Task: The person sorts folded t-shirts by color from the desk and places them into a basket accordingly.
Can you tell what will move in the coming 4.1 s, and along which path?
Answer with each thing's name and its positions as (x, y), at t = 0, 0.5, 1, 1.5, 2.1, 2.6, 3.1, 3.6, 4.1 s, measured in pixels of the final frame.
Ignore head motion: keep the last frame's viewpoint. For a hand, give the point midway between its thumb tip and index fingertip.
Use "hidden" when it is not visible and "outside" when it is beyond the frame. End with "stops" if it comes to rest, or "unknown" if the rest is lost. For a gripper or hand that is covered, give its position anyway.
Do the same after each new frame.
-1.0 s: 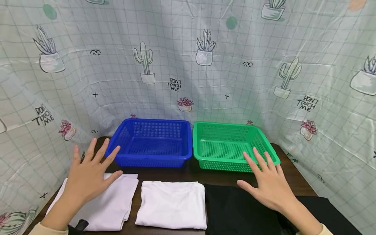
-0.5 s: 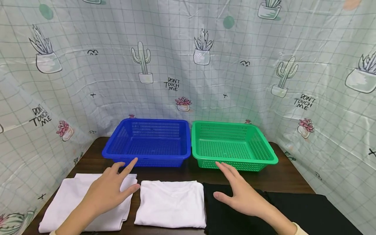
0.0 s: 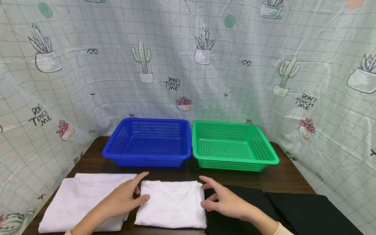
small folded white t-shirt: (172, 204) (171, 203) (167, 201) (166, 199) (162, 181) (154, 147) (149, 136) (149, 139) (150, 142)
left hand: (152, 183) (153, 195) (151, 192) (154, 189) (145, 168) (137, 136) (136, 128) (138, 132) (140, 134)
right hand: (201, 187) (198, 191) (192, 187) (190, 186) (191, 171) (183, 139) (173, 130) (170, 134) (169, 137)

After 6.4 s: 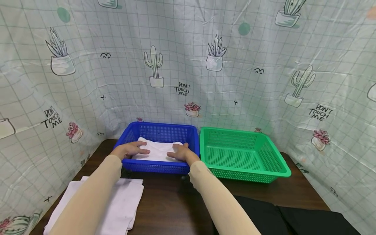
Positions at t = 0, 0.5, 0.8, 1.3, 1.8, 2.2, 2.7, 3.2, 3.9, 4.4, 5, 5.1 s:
small folded white t-shirt: (158, 151) (158, 152) (167, 151) (167, 151) (167, 151) (167, 151) (167, 151) (167, 151) (167, 151) (167, 151) (167, 151) hidden
large folded pale white t-shirt: (109, 209) (109, 209) (109, 209) (109, 209) (109, 209) (101, 204) (103, 206) (102, 207) (108, 205) (117, 196) (137, 175) (140, 168)
left hand: (150, 147) (149, 144) (143, 139) (104, 161) (86, 184) (84, 193) (90, 195) (88, 194) (94, 191) (96, 179) (109, 156) (113, 150)
right hand: (172, 149) (169, 146) (162, 150) (152, 169) (141, 191) (139, 194) (138, 195) (132, 194) (135, 192) (146, 181) (164, 158) (168, 152)

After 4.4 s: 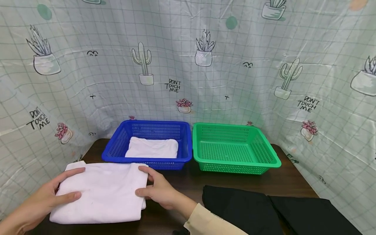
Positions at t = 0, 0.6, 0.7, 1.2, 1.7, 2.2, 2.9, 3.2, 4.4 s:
large folded pale white t-shirt: (101, 193) (115, 171) (119, 164) (144, 140) (149, 141) (149, 144) (150, 147) stops
left hand: (88, 178) (100, 155) (104, 149) (130, 128) (137, 131) (140, 137) (140, 143) stops
right hand: (139, 178) (155, 155) (159, 149) (174, 129) (173, 133) (171, 137) (167, 145) (167, 146) (167, 139)

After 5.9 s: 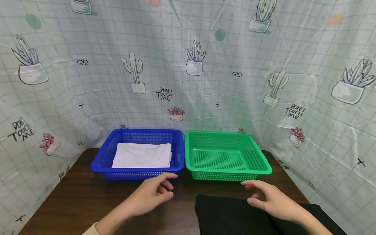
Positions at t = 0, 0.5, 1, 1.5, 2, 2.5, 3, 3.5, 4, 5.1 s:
folded black t-shirt: (233, 216) (233, 216) (234, 219) (231, 218) (228, 217) (230, 211) (235, 191) (234, 157) (229, 152) (225, 157)
left hand: (178, 183) (201, 208) (206, 210) (212, 216) (210, 213) (213, 205) (216, 178) (217, 146) (215, 144) (212, 153)
right hand: (244, 189) (260, 208) (257, 212) (253, 211) (248, 209) (248, 202) (255, 178) (251, 149) (244, 146) (236, 153)

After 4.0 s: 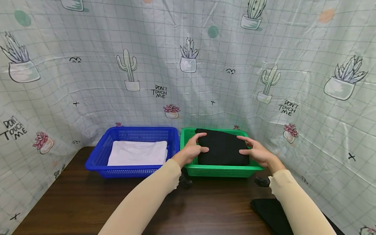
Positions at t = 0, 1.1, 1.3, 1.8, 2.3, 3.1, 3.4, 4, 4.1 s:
folded black t-shirt: (223, 149) (219, 154) stops
left hand: (209, 141) (208, 150) (207, 150) (206, 152) (207, 153) (206, 152) (207, 153) (206, 149) (206, 148)
right hand: (239, 143) (231, 150) (231, 150) (230, 153) (229, 155) unknown

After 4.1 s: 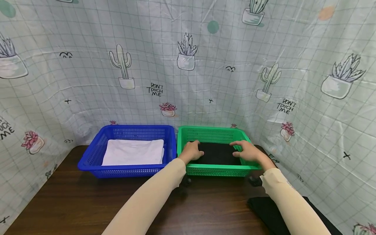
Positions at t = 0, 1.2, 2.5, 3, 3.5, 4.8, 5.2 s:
folded black t-shirt: (277, 217) (277, 217) (275, 214) (273, 213) (270, 214) (225, 147) (220, 149)
left hand: (204, 146) (254, 199) (262, 214) (259, 211) (255, 206) (212, 134) (208, 138)
right hand: (232, 148) (297, 198) (282, 199) (285, 200) unknown

